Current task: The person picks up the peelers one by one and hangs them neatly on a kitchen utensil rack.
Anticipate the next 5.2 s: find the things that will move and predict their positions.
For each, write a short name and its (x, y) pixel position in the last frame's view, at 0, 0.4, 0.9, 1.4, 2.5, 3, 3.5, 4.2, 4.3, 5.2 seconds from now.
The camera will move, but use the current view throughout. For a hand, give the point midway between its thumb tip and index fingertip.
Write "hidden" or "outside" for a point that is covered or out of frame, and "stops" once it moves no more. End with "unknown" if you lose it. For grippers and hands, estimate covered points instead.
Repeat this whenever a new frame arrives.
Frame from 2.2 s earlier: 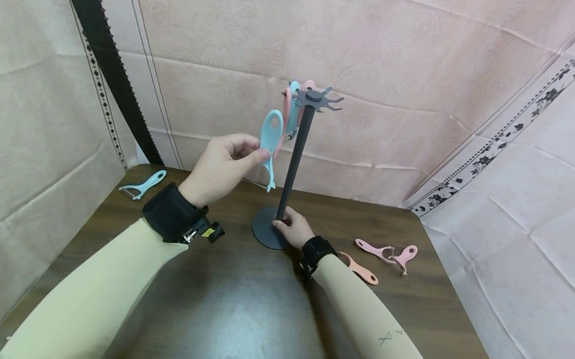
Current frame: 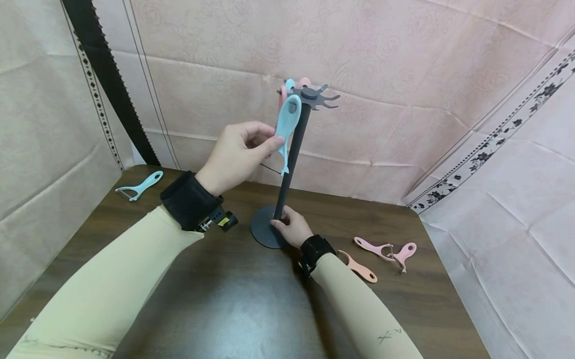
light blue peeler: (142, 186) (142, 186) (142, 186) (142, 186) (148, 183) (147, 184) (148, 185) (150, 187) (151, 188) (149, 203)
left hand: (280, 140) (278, 145) (278, 146) (265, 152) (152, 183) (148, 189) (146, 203) (150, 203) (149, 202) (144, 209)

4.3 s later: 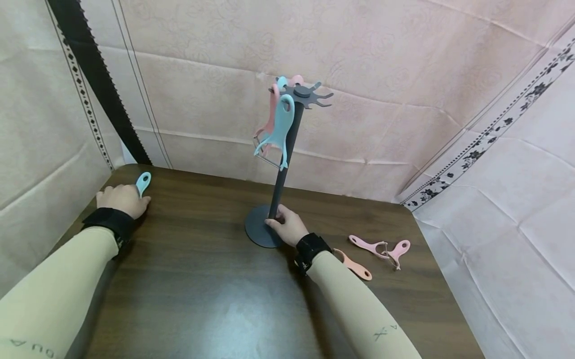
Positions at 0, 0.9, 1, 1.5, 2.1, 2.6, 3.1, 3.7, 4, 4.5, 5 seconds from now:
light blue peeler: (141, 187) (139, 203) (135, 203) (138, 207) (174, 172) (215, 157) (258, 149) (290, 139) (293, 139) (294, 139) (297, 147)
left hand: (140, 202) (135, 209) (133, 213) (134, 215) (169, 176) (212, 166) (252, 158) (284, 149) (288, 149) (288, 149) (290, 154)

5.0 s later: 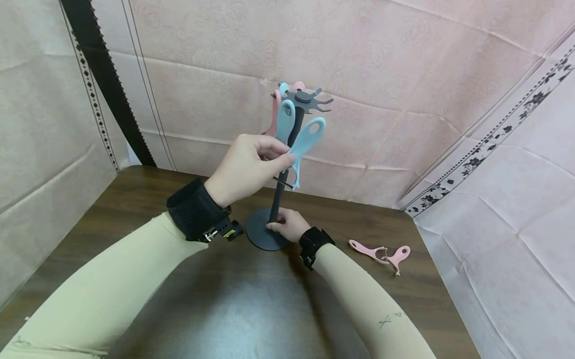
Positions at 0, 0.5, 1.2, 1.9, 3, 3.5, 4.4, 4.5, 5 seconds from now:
left hand: (291, 157) (288, 152) (254, 156) (252, 189) (267, 206) (279, 205) stops
right hand: (267, 224) (267, 224) (266, 224) (266, 224) (326, 239) (349, 247) (368, 256) (372, 250) (367, 254)

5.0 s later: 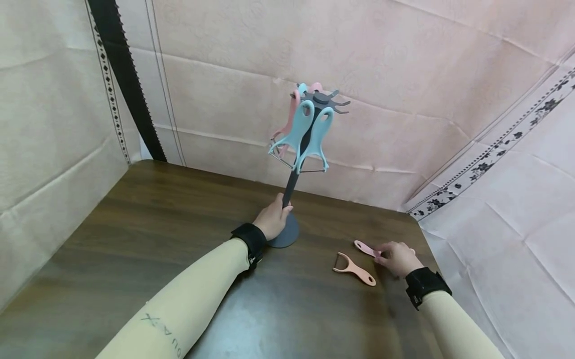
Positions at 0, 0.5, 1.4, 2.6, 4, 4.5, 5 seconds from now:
pink peeler: (372, 252) (371, 252) hidden (354, 143) (335, 113) (335, 113) (335, 107)

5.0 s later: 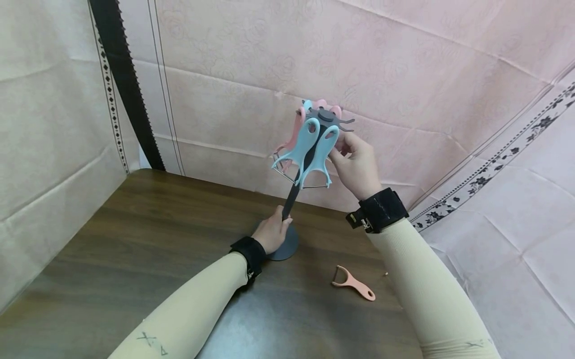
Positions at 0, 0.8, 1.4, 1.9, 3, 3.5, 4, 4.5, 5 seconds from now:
pink peeler: (338, 121) (333, 153) stops
orange peeler: (353, 282) (353, 282) (353, 282) (353, 282) (353, 281) (348, 272) (354, 265) (351, 264) (344, 251)
right hand: (326, 143) (332, 171) (343, 249) (357, 290) (360, 293) (355, 280) (356, 272) (354, 269) (349, 250)

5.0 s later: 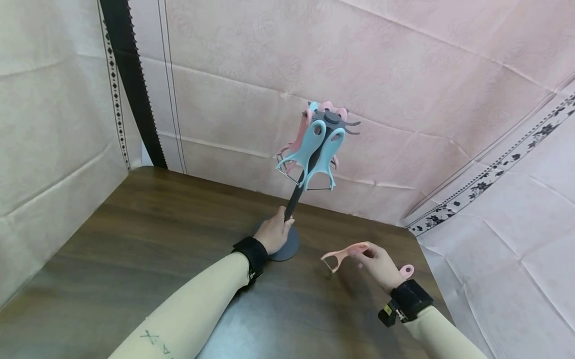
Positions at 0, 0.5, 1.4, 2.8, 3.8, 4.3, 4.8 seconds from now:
orange peeler: (345, 252) (346, 243) (350, 187) (352, 148) (344, 148) stops
right hand: (349, 252) (348, 234) (355, 176) (353, 133) (344, 136) (344, 156) (355, 195)

